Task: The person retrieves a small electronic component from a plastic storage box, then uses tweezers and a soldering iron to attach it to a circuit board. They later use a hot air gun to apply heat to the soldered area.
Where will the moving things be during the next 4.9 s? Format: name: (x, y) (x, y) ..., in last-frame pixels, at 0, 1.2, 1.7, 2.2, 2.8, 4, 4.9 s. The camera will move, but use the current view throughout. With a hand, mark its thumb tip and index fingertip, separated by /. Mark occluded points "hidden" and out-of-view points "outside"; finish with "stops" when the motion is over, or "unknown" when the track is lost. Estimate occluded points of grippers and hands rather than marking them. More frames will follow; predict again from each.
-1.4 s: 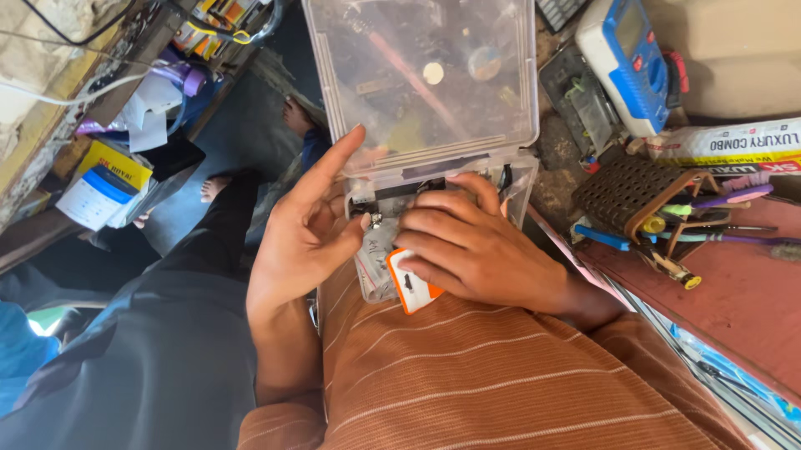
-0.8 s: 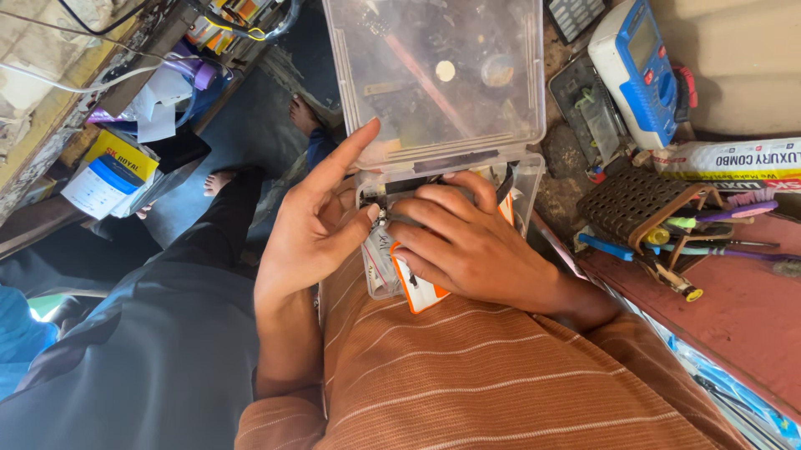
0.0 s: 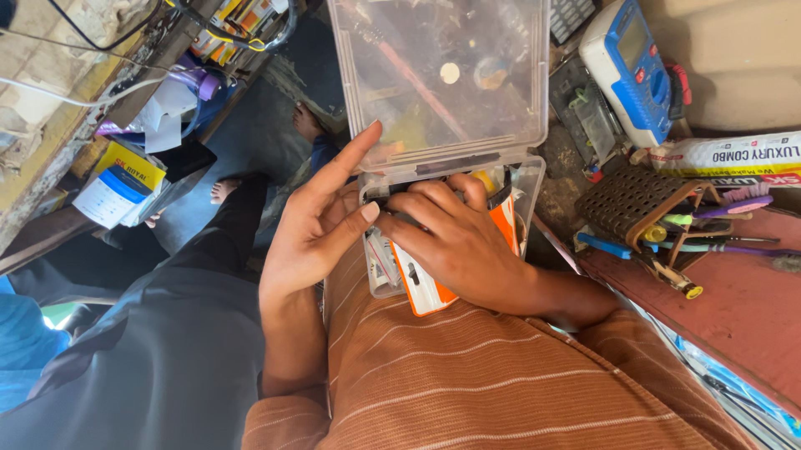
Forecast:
clear plastic storage box with hinged lid: (444, 141) (497, 125) (495, 118) (494, 122) stops
orange and white spare parts packet: (438, 273) (475, 246) stops
cluster of small silver components: hidden (509, 184) (473, 179) (456, 182) (455, 188) stops
left hand: (377, 216)/(374, 133) (417, 178)/(444, 127) (441, 198)/(445, 155) (440, 205)/(445, 174) (440, 199)/(444, 178) (444, 208)/(445, 178) (440, 211)/(445, 180)
right hand: (400, 242)/(379, 213) (507, 202)/(523, 171) (490, 185)/(471, 152) (473, 191)/(460, 163) (468, 198)/(464, 168) (458, 212)/(470, 182) (457, 211)/(477, 189)

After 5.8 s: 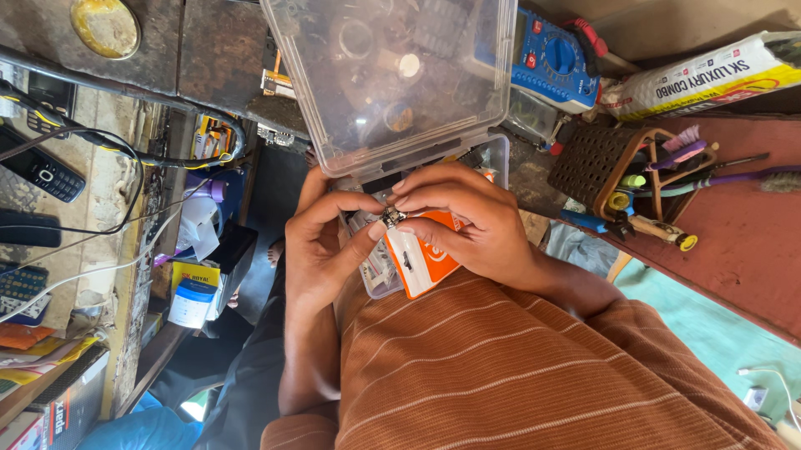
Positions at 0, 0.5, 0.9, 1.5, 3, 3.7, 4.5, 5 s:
left hand: (386, 228)/(377, 207) (382, 225)/(378, 209) (379, 222)/(376, 210) (370, 215)/(373, 207) (380, 221)/(376, 214) (386, 228)/(379, 216) (396, 237)/(380, 215) (391, 235)/(377, 211)
right hand: (404, 227)/(403, 203) (408, 224)/(402, 201) (411, 218)/(400, 204) (411, 222)/(401, 200) (410, 229)/(399, 212) (411, 226)/(410, 211) (411, 230)/(409, 212) (447, 217)/(452, 200)

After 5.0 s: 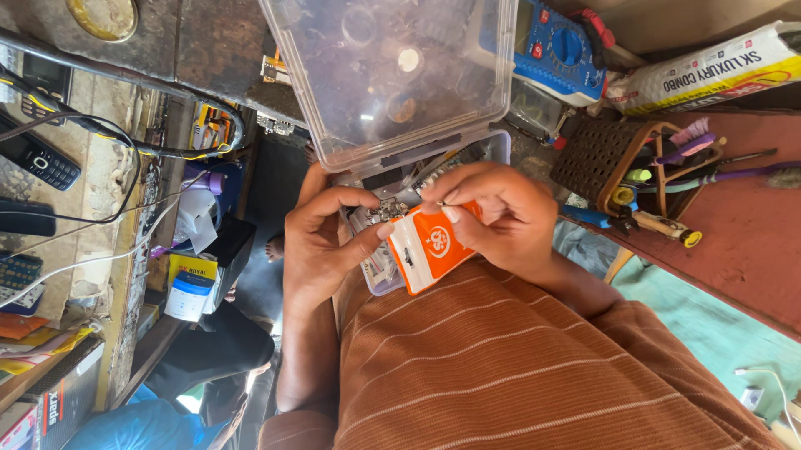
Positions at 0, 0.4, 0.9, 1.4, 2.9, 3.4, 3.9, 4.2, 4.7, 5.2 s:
clear plastic storage box with hinged lid: (400, 135) (401, 132) (400, 133) (395, 133) (396, 133) (390, 138) (448, 222) (444, 218) (220, 307) (178, 296)
orange and white spare parts packet: (436, 241) (438, 243) (438, 243) (434, 240) (438, 238) (434, 226) (457, 227) (460, 233) (248, 318) (179, 289)
tiny metal electronic component: (441, 204) (427, 215) (434, 220) (431, 227) (423, 229) (432, 237) (562, 225) (653, 217) hidden hidden
left hand: (391, 230)/(377, 205) (394, 230)/(380, 203) (393, 230)/(380, 203) (389, 231)/(375, 205) (391, 224)/(351, 162) (340, 199)/(307, 145) (324, 196)/(347, 178) (386, 222)/(366, 176) (104, 328)/(97, 299) (149, 361)/(146, 341)
right hand: (448, 211)/(452, 193) (441, 218)/(437, 205) (439, 222)/(438, 207) (439, 232)/(437, 215) (433, 231)/(433, 213) (443, 242)/(445, 222) (767, 306)/(735, 304) (655, 220)/(676, 216) (405, 125)/(396, 113) (408, 142)/(400, 129)

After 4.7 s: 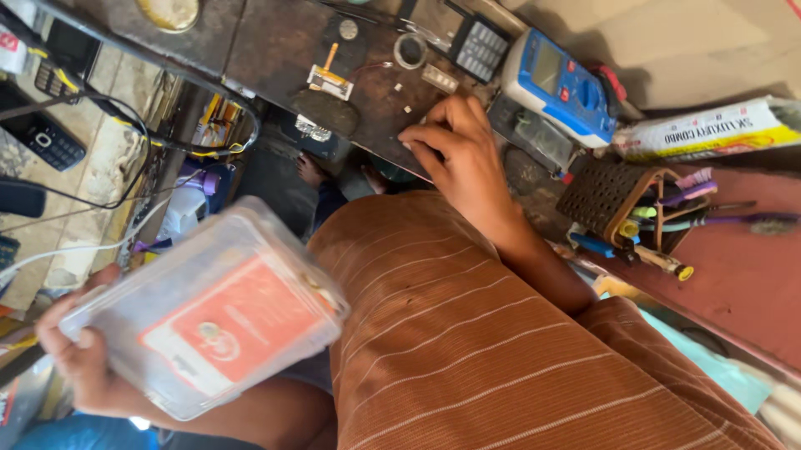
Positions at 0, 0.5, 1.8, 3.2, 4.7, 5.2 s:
clear plastic storage box with hinged lid: (206, 312) (157, 300) (207, 330) (236, 306) (311, 276) (284, 287)
orange and white spare parts packet: (235, 325) (158, 292) (228, 343) (257, 318) (329, 287) (299, 288)
left hand: (82, 328)/(75, 296) (117, 368)/(115, 347) (129, 386)/(141, 357) (146, 348)/(166, 330) (219, 295)/(230, 265) (195, 318)/(225, 278)
right hand: (413, 143)/(406, 131) (418, 159)/(411, 146) (408, 137)/(403, 121) (469, 163)/(458, 153) (399, 213)/(390, 205) (400, 261)/(383, 259)

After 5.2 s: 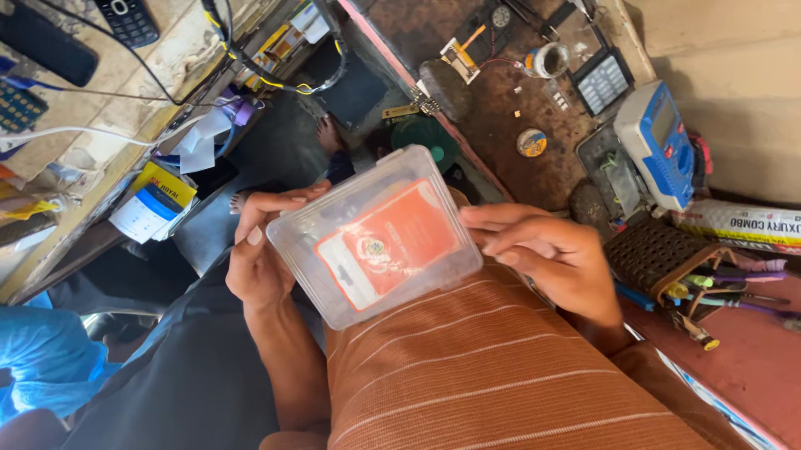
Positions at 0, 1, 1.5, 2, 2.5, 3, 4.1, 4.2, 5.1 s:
clear plastic storage box with hinged lid: (373, 238) (326, 175) (313, 180) (325, 179) (329, 180) (322, 183) (337, 182) (337, 181) (340, 177)
orange and white spare parts packet: (388, 244) (375, 274) (375, 281) (393, 269) (395, 274) (379, 287) (388, 302) (385, 301) (368, 279)
black strip of component tape: hidden (358, 227) (362, 247) (515, 167) (435, 221) (345, 239) (362, 285) (360, 284) (340, 243)
left hand: (256, 233)/(297, 205) (249, 227)/(299, 205) (273, 237)/(294, 201) (258, 233)/(280, 199) (253, 222)/(284, 199) (261, 232)/(295, 198) (259, 223)/(295, 196) (259, 223)/(294, 194) (304, 230)/(301, 193)
right hand: (506, 255)/(493, 247) (385, 220)/(359, 210) (398, 242)/(388, 223) (518, 201)/(554, 161) (440, 236)/(441, 210) (385, 256)/(355, 227) (412, 282)/(376, 271) (406, 282)/(371, 270) (383, 257)/(362, 236)

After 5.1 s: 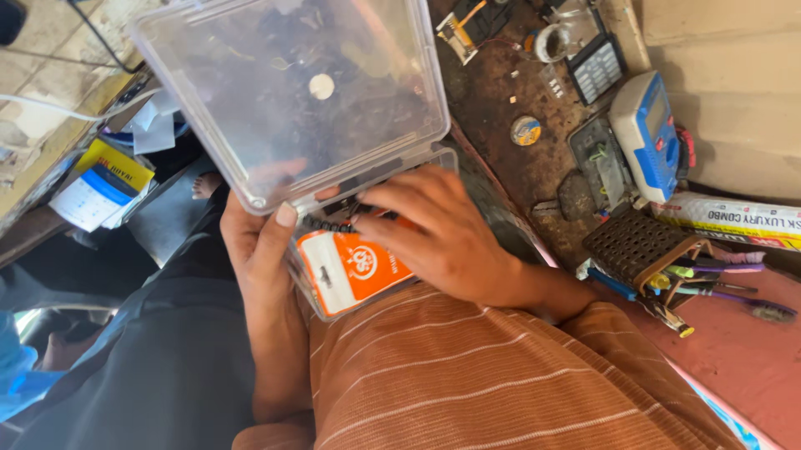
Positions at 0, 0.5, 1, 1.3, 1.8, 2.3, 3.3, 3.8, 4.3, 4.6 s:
clear plastic storage box with hinged lid: (332, 153) (333, 160) (332, 161) (331, 164) (355, 179) (350, 166) (345, 156) (349, 155) (355, 158) (362, 159)
orange and white spare parts packet: (359, 264) (370, 272) (370, 265) (371, 275) (316, 181) (309, 100) (311, 93) (315, 89) (323, 90) (330, 90)
black strip of component tape: (332, 225) (328, 211) (326, 207) (320, 209) (338, 207) (330, 196) (358, 176) (357, 178) (365, 173) (364, 175)
small clear parts bag with yellow label: hidden hidden hidden (323, 254) (346, 265) (346, 260) (357, 216) (352, 224) (327, 238) hidden
left hand: (291, 210)/(287, 168) (284, 202)/(291, 163) (244, 191)/(284, 162) (239, 192)/(282, 160) (206, 215)/(278, 146) (275, 173)/(285, 150) (305, 179)/(299, 140) (336, 189)/(309, 143) (339, 182)/(316, 140) (315, 172)/(311, 133)
right hand: (377, 241)/(357, 218) (376, 237)/(352, 216) (402, 296)/(359, 250) (396, 279)/(368, 250) (380, 162)/(358, 135) (389, 252)/(373, 257) (386, 250)/(393, 230) (375, 253)/(389, 233) (345, 255)/(334, 241) (318, 259)/(317, 233)

